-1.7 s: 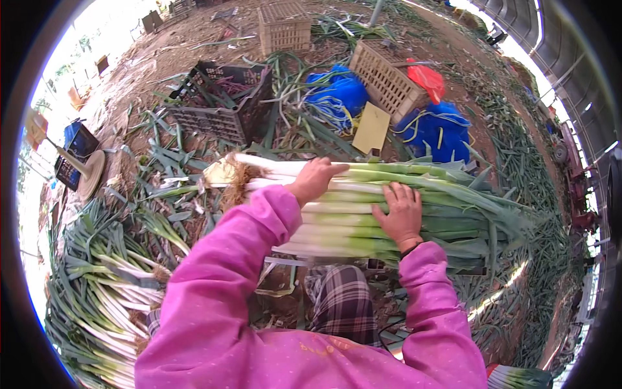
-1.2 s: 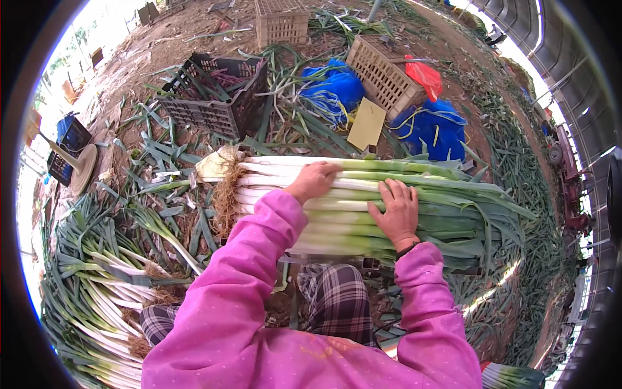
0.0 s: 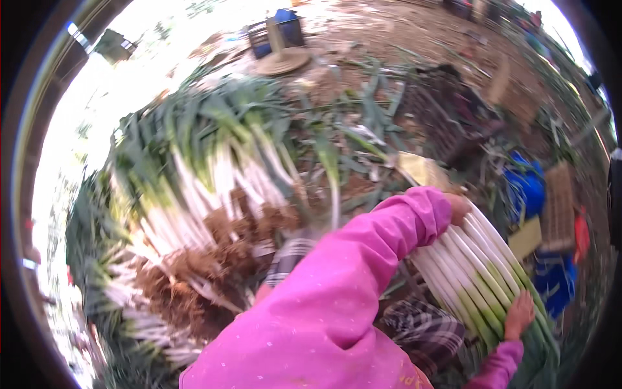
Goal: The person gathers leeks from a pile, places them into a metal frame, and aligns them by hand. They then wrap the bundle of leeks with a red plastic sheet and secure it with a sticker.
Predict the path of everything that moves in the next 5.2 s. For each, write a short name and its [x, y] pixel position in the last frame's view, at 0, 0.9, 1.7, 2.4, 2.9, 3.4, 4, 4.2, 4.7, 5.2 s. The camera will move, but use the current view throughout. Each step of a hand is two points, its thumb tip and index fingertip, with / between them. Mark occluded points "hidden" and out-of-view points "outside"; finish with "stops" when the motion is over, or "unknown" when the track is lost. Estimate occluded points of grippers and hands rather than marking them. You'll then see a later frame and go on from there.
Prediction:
long leek with broad leaves: hidden [252, 146] [335, 124] [516, 270] [514, 272] [514, 272] [509, 264] stops
left hand: [462, 221]/[466, 212] [295, 156]/[287, 157] [321, 102]/[314, 99] [517, 281]/[533, 276] [519, 283]/[530, 283] [498, 257]/[507, 252] [475, 227]/[485, 215] [471, 216]/[477, 202] [467, 224]/[476, 207] [463, 226]/[471, 208]
right hand: [518, 298]/[524, 290] [526, 299]/[534, 292] [522, 308]/[530, 298] [508, 298]/[518, 293] [507, 300]/[518, 295] [506, 301]/[516, 295] [517, 299]/[525, 289] [516, 296]/[526, 284] [507, 305]/[523, 289] [501, 309]/[530, 289]

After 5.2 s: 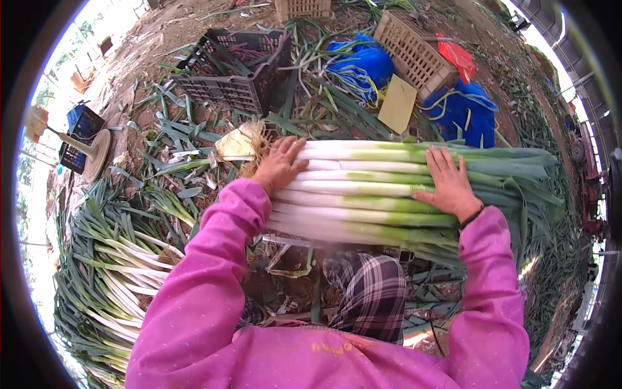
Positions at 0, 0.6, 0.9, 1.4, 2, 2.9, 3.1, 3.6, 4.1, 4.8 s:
thin leek with narrow leaves: hidden hidden hidden hidden hidden [111, 264] [114, 254] [162, 224] stops
long leek with green leaves: hidden hidden hidden hidden hidden [124, 269] [133, 254] [136, 258] [145, 240] [186, 222]
left hand: [304, 160]/[300, 137] [304, 161]/[292, 136] [303, 163]/[290, 140] [307, 164]/[291, 138] [288, 167]/[285, 146] [147, 266]/[137, 267] [172, 259]/[157, 255] [205, 244]/[194, 237] [148, 241]/[146, 243] [199, 231]/[191, 233]

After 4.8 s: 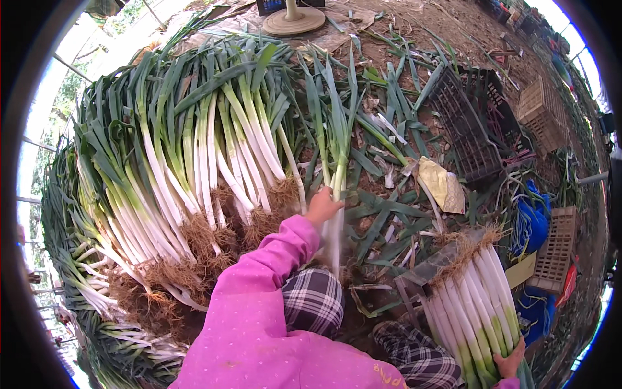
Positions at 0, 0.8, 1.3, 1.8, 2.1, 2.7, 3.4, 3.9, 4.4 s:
long leek with green leaves: [338, 180] [340, 178] [335, 191] [330, 170] [404, 148] [520, 361] outside outside outside
left hand: [343, 201]/[331, 191] [342, 192]/[333, 179] [337, 203]/[325, 199] [334, 169]/[333, 165] [409, 151]/[408, 128] [472, 350]/[496, 352] outside/[462, 388] outside outside/[512, 377]
right hand: [498, 357]/[523, 335] [499, 359]/[524, 337] [497, 363]/[524, 341] [496, 361]/[525, 338] [493, 356]/[523, 335] [552, 338]/[558, 316] [525, 385]/[533, 380] unknown

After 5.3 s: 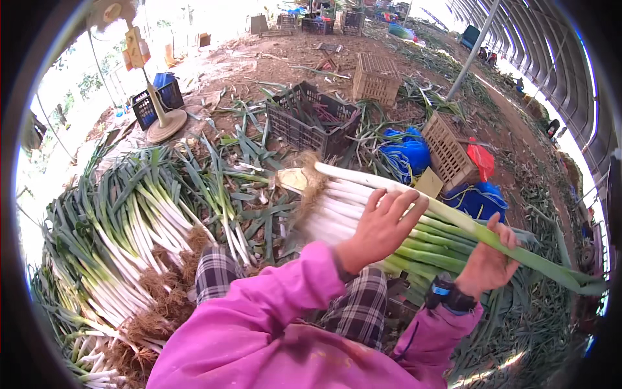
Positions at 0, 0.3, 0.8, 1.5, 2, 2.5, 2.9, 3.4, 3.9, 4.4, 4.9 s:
long leek with green leaves: [437, 208] [421, 194] [409, 192] [423, 203] [414, 212] [404, 209] stops
left hand: [410, 219]/[421, 197] [399, 191]/[408, 182] [387, 195]/[388, 185] [421, 205]/[425, 198] [412, 217]/[411, 216] [381, 216]/[378, 196] [392, 226]/[386, 202] [388, 229]/[385, 205] [394, 228]/[391, 205] [366, 212]/[364, 194] [348, 208]/[339, 187]
right hand: [519, 250]/[515, 245] [487, 218]/[480, 209] [466, 196]/[458, 192] [432, 228]/[437, 222] [427, 234]/[435, 222] [422, 232]/[433, 217] [436, 208]/[441, 212] [488, 248]/[489, 250] [513, 224]/[519, 226] [412, 250]/[429, 218] [413, 251]/[427, 217]

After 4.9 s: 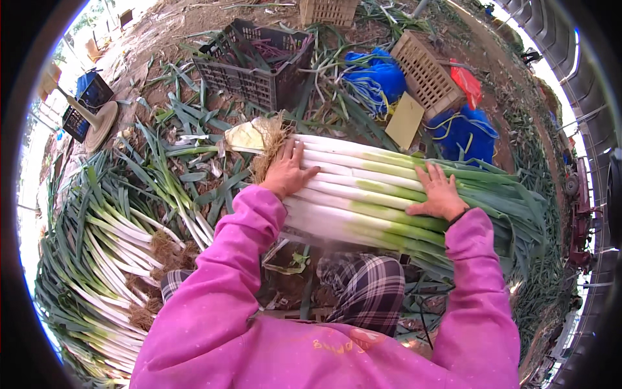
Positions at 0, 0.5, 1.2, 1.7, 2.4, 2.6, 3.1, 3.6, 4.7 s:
left hand: [317, 167]/[300, 141] [326, 153]/[310, 135] [319, 166]/[318, 150] [320, 175]/[320, 155] [309, 187]/[305, 163] [307, 190]/[304, 165] [310, 189]/[306, 164] [314, 183]/[310, 158] [308, 198]/[290, 173]
right hand: [407, 212]/[420, 165] [410, 212]/[422, 162] [395, 235]/[412, 183] [395, 241]/[413, 192] [393, 229]/[414, 181] [393, 233]/[413, 189] [405, 236]/[422, 196] [408, 228]/[423, 188] [409, 224]/[425, 184]

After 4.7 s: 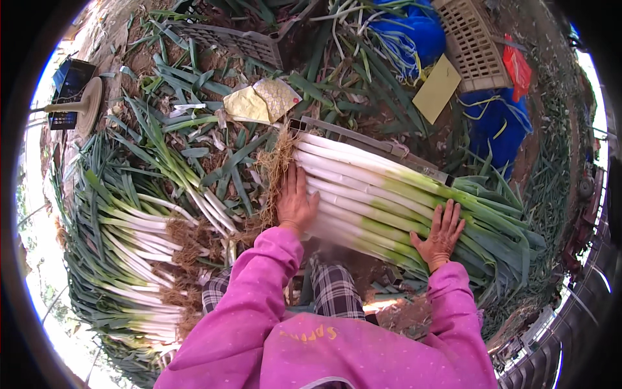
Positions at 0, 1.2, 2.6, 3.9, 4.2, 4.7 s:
thick leek with bent leaves: hidden hidden [128, 209] [176, 298] [225, 355] [418, 362]
left hand: [317, 192]/[298, 164] [245, 284]/[244, 285] [157, 212]/[153, 217] [196, 323]/[193, 302] [238, 383]/[245, 362] [310, 329]/[305, 329]
right hand: [413, 231]/[440, 202] [428, 239]/[436, 226] [435, 252]/[443, 240] [416, 233]/[423, 220] [248, 275]/[202, 244] [551, 372]/[569, 354]

